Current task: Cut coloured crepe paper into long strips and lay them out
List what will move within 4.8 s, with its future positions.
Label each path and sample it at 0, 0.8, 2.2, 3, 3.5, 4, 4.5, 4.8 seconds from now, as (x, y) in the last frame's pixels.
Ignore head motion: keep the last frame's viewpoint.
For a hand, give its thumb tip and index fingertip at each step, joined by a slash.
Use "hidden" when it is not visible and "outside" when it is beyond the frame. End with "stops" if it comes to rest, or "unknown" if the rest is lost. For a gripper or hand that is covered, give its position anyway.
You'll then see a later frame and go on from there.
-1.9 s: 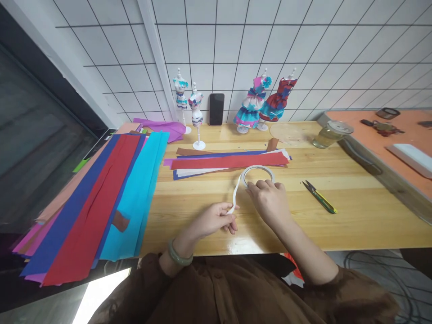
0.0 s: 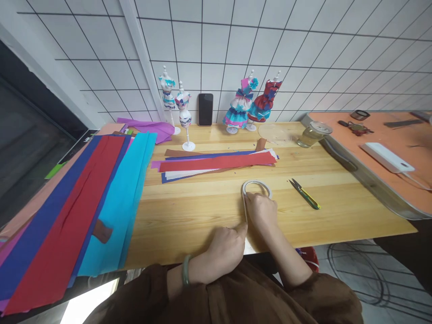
white tape roll: (257, 191) (255, 184) (292, 183) (288, 185) stops
left hand: (238, 240)/(246, 226) (243, 238)/(251, 219) (161, 166)/(161, 163) (157, 161)/(159, 158) (161, 163)/(157, 154) (160, 163)/(163, 160) (161, 161)/(158, 156) (159, 161)/(157, 155)
right hand: (247, 196)/(248, 202) (257, 191)/(248, 186) (273, 186)/(274, 178) (258, 183)/(255, 176) (221, 161)/(217, 157) (192, 154)/(189, 154) (177, 160)/(175, 163) (178, 164)/(176, 165)

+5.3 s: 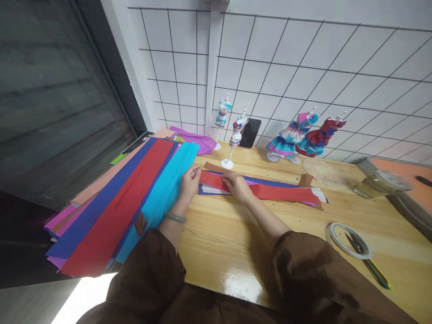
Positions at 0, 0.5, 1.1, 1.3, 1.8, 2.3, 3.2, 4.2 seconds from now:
red crepe paper strip: (260, 192) (262, 191) (260, 192) (259, 192) (259, 192) (259, 192) (269, 192) (229, 189)
left hand: (201, 171)/(201, 167) (208, 176)/(206, 167) (211, 179)/(211, 165) (211, 180)/(214, 172) (211, 180)/(216, 176) (211, 181)/(214, 167) (225, 193)/(226, 172) (204, 170)/(205, 166)
right hand: (224, 179)/(219, 179) (225, 178)/(220, 178) (215, 178)/(214, 178) (213, 179)/(214, 181) (212, 181)/(214, 186) (217, 179)/(217, 182) (234, 187)/(233, 188) (271, 214)/(278, 218)

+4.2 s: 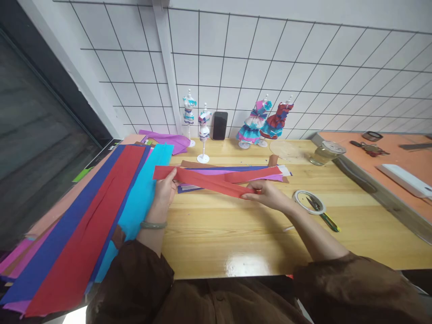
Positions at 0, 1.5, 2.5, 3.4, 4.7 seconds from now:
white tape roll: (309, 202) (313, 199) (309, 194) (279, 197) (261, 189)
red crepe paper strip: (206, 182) (227, 212) (247, 210) stops
left hand: (177, 169)/(178, 164) (179, 213)/(167, 200) (244, 217)/(239, 207) (256, 250)/(249, 228) (250, 242)/(246, 228)
right hand: (244, 196)/(251, 198) (309, 206)/(307, 206) (297, 212)/(297, 208) (274, 213)/(268, 207) (261, 200)/(252, 198)

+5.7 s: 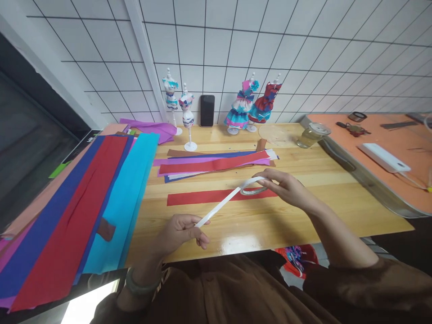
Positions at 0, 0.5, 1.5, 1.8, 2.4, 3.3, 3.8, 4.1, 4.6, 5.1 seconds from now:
white tape roll: (254, 185) (257, 176) (232, 160) (232, 161) (231, 156) stops
black and yellow thread snips: (299, 185) (299, 185) (299, 185) (299, 185) (299, 185) (311, 191) (298, 202) (284, 214) (249, 218) (245, 221)
left hand: (205, 231)/(210, 228) (195, 229)/(203, 230) (226, 236)/(229, 238) (232, 234)/(233, 233) (229, 226)/(230, 218) (246, 227)/(243, 225) (245, 229)/(241, 210) (248, 219)/(239, 193) (241, 227)/(234, 196) (241, 228)/(234, 198)
right hand: (261, 182)/(253, 180) (259, 169)/(258, 168) (234, 153)/(234, 158) (233, 154)/(233, 153) (232, 150)/(233, 148) (312, 199)/(309, 193) unknown

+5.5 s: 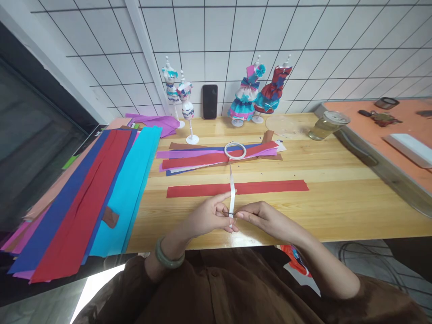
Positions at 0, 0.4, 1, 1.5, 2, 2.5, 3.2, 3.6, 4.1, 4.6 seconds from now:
black and yellow thread snips: (237, 214) (239, 215) (232, 218) (232, 218) (254, 191) (233, 172) (231, 165) (231, 166) (224, 169) (221, 179)
short piece of white tape: hidden (228, 221) (156, 209) stops
left hand: (238, 222)/(235, 192) (233, 224)/(232, 194) (164, 194)/(164, 194) (234, 204)/(234, 208) (237, 183)/(236, 174) (226, 176)/(225, 165) (224, 177)/(224, 167) (225, 178)/(223, 166) (218, 171)/(214, 158) (220, 175)/(217, 161)
right hand: (238, 215)/(241, 229) (241, 217)/(248, 230) (236, 220)/(248, 233) (237, 222)/(231, 227) (246, 196)/(242, 198) (226, 180)/(227, 183) (225, 176)/(227, 181) (224, 177)/(225, 182) (231, 172)/(222, 180) (226, 177)/(220, 186)

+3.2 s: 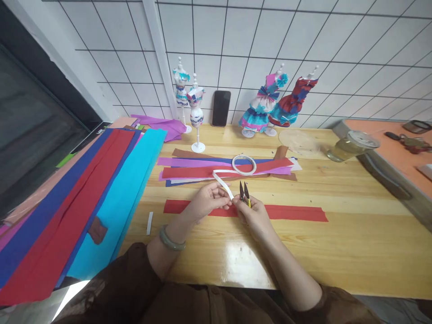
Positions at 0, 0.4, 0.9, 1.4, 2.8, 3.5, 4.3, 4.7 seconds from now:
black and yellow thread snips: (246, 195) (245, 197) (238, 201) (234, 212) (230, 206) stops
left hand: (233, 200)/(232, 186) (233, 201)/(231, 184) (225, 192)/(221, 174) (228, 197)/(224, 177) (228, 200)/(224, 178) stops
right hand: (233, 198)/(234, 203) (232, 199)/(232, 203) (241, 195)/(229, 201) (235, 200)/(226, 208) (232, 202)/(227, 212) stops

